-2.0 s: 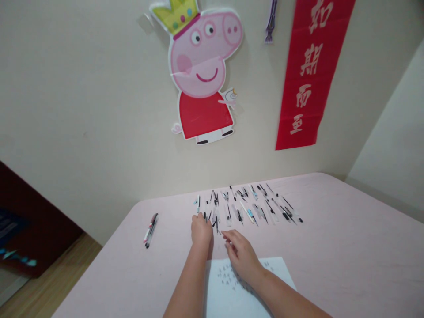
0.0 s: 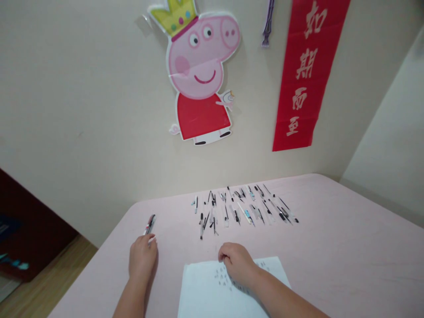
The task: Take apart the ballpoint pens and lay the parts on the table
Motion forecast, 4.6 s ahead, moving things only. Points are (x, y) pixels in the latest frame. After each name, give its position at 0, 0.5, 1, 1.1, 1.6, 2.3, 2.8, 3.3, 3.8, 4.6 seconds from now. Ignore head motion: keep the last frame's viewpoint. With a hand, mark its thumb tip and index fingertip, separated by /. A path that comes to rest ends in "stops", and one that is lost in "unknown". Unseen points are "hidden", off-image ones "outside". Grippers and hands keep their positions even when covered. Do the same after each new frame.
slim translucent pen: (152, 226) (150, 229) (157, 232) (162, 231) (214, 246) (213, 255) (213, 259) (211, 253) (205, 251) (206, 235)
left hand: (154, 238)/(155, 236) (148, 236)/(146, 236) (153, 238)/(152, 242) (158, 238)/(157, 242) (205, 257)/(205, 262) (214, 259)/(217, 260) (214, 260)/(218, 264) (213, 256)/(215, 249) (209, 248)/(211, 249) (207, 231)/(205, 229)
right hand: (228, 259)/(218, 263) (228, 259)/(218, 262) (228, 259)/(218, 262) (228, 259)/(218, 263) (228, 232)/(222, 235) (214, 252)/(218, 253) (215, 257)/(217, 256) (221, 245)/(221, 245) (228, 246)/(222, 244) (226, 234)/(229, 248)

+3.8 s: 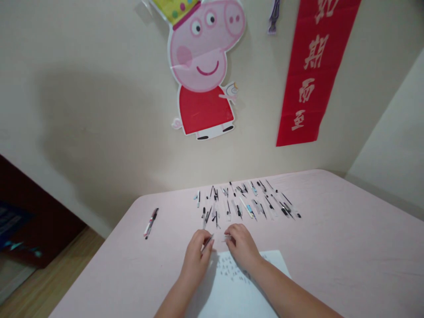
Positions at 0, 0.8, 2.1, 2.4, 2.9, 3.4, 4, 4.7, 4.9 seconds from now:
slim translucent pen: (207, 242) (208, 227) (206, 229) stops
left hand: (211, 240)/(213, 242) (209, 224)/(207, 222) (213, 227)/(212, 227) (212, 228)/(212, 227) (211, 228)/(212, 228) (217, 231)/(214, 224) (217, 231)/(214, 224) (211, 226)/(210, 228) (213, 228)/(212, 229)
right hand: (230, 239)/(224, 237) (228, 228)/(231, 241) (226, 230)/(226, 234) (226, 231)/(227, 236) (226, 231)/(227, 237) (227, 232)/(227, 233) (227, 232)/(226, 234) (230, 231)/(225, 230) (225, 233)/(222, 234)

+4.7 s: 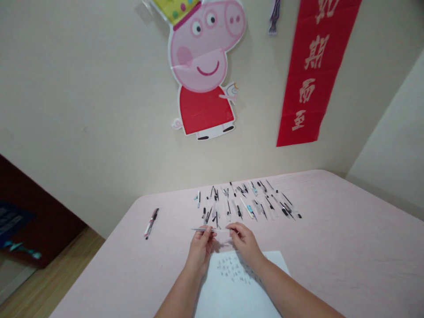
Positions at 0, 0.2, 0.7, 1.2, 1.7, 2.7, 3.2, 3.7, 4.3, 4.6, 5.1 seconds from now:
slim translucent pen: (205, 231) (206, 230) (186, 226) (216, 241) (212, 241) (218, 246) hidden hidden hidden hidden hidden
thin black ink refill: hidden hidden (209, 226) (210, 225) (203, 231) (211, 231) hidden hidden (189, 198) stops
left hand: (212, 227)/(210, 228) (213, 228)/(212, 229) (188, 221)/(186, 223) (215, 229)/(217, 225) (209, 232)/(209, 233) (219, 235)/(220, 233) unknown
right hand: (230, 232)/(225, 230) (226, 234)/(223, 234) (230, 230)/(227, 232) (229, 230)/(226, 232) (229, 241)/(221, 236) (225, 238)/(218, 234) (226, 238)/(219, 228) (228, 236)/(222, 224) stops

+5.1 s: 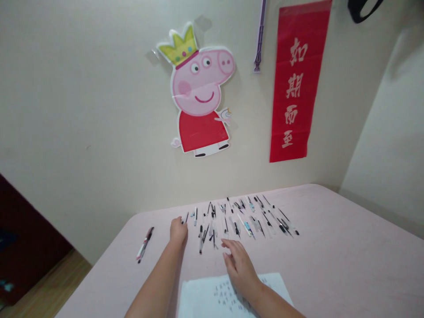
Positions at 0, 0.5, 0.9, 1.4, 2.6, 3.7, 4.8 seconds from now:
clear pen with black grip: (146, 244) (146, 244) (146, 244) (146, 244) (151, 234) (152, 235) (217, 259)
left hand: (184, 223)/(181, 218) (186, 225)/(183, 222) (217, 295)/(220, 301) (219, 298)/(222, 305) (156, 246)/(159, 245) (148, 241)/(148, 242) (210, 270)/(212, 270)
right hand: (228, 255)/(220, 243) (226, 256)/(219, 248) (224, 263)/(217, 261) (224, 266)/(221, 271) (218, 282)/(212, 276) (219, 281)/(213, 279) (227, 250)/(225, 249)

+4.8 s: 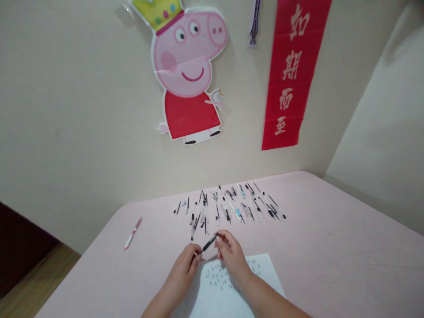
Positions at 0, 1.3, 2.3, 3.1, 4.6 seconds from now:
clear pen with black grip: (206, 246) (200, 255) (198, 256) (198, 256) (195, 251)
black pen cap: (212, 239) (206, 249) (213, 253) stops
left hand: (200, 256)/(202, 256) (208, 254)/(211, 250) (202, 256)/(207, 251) (203, 257)/(207, 259) (198, 251)/(203, 249)
right hand: (217, 237)/(215, 235) (210, 247)/(210, 248) (215, 242)/(213, 245) (210, 254)/(207, 254) (215, 247)/(212, 245)

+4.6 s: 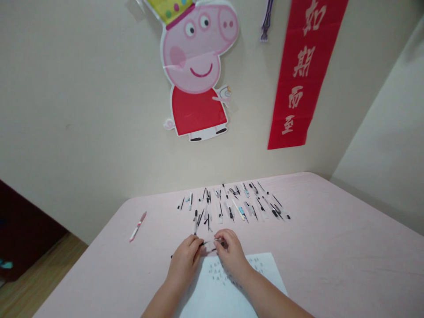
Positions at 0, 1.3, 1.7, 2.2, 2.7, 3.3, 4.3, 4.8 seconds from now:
clear pen with black grip: (199, 246) (179, 253) (200, 252) (190, 250) (201, 259) (215, 266) (180, 219) (172, 237)
thin black ink refill: (209, 242) (204, 232) (204, 237) (190, 246) (203, 263) (218, 271) hidden hidden
left hand: (202, 247)/(206, 245) (177, 228)/(177, 229) (197, 231)/(197, 230) (187, 233)/(188, 229) (201, 242)/(200, 235) (210, 240)/(212, 237) (184, 218)/(185, 217) (185, 219)/(187, 217)
right hand: (218, 243)/(215, 241) (217, 239)/(214, 240) (213, 244)/(211, 244) (217, 247)/(214, 249) (217, 242)/(214, 243) (213, 246)/(207, 243) (214, 244)/(207, 236) (214, 242)/(207, 235)

